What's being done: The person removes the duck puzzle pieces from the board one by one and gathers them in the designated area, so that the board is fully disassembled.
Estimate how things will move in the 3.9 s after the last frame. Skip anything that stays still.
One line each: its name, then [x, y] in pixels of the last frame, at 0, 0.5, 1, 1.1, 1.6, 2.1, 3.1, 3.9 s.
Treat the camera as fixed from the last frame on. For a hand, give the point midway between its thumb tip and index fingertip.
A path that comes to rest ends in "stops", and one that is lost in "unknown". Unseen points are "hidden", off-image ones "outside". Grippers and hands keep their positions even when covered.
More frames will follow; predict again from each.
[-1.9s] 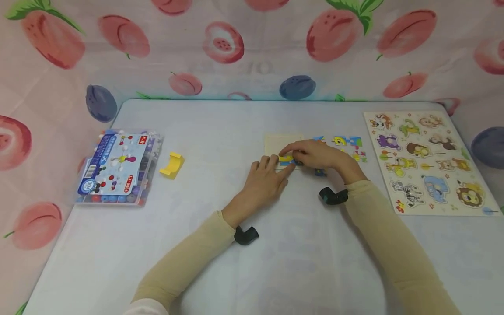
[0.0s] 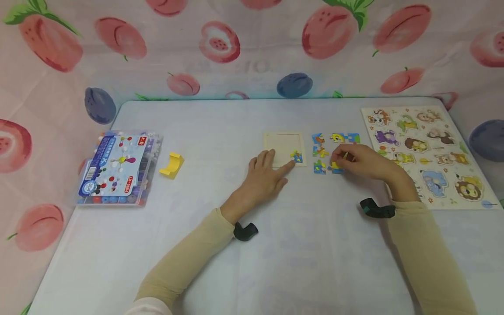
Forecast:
blue and yellow duck puzzle corner piece: [297, 157] [297, 157] [297, 157] [297, 157] [297, 157] [296, 157] [307, 157] [356, 159]
right hand: [334, 162] [341, 162] [305, 153] [301, 151] [297, 155] [298, 155] [311, 149] [355, 153]

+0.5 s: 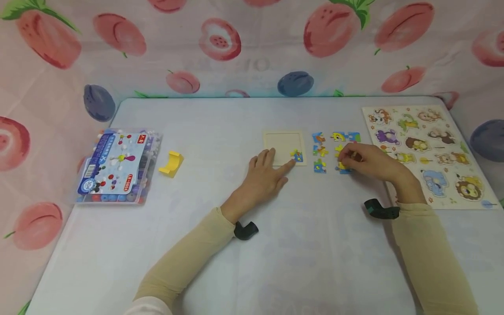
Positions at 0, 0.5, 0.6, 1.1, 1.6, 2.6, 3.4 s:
blue and yellow duck puzzle corner piece: [297, 157] [297, 157] [297, 157] [297, 156] [296, 156] [308, 156] [357, 159]
right hand: [341, 161] [306, 152] [301, 151] [298, 154] [298, 154] [312, 148] [356, 153]

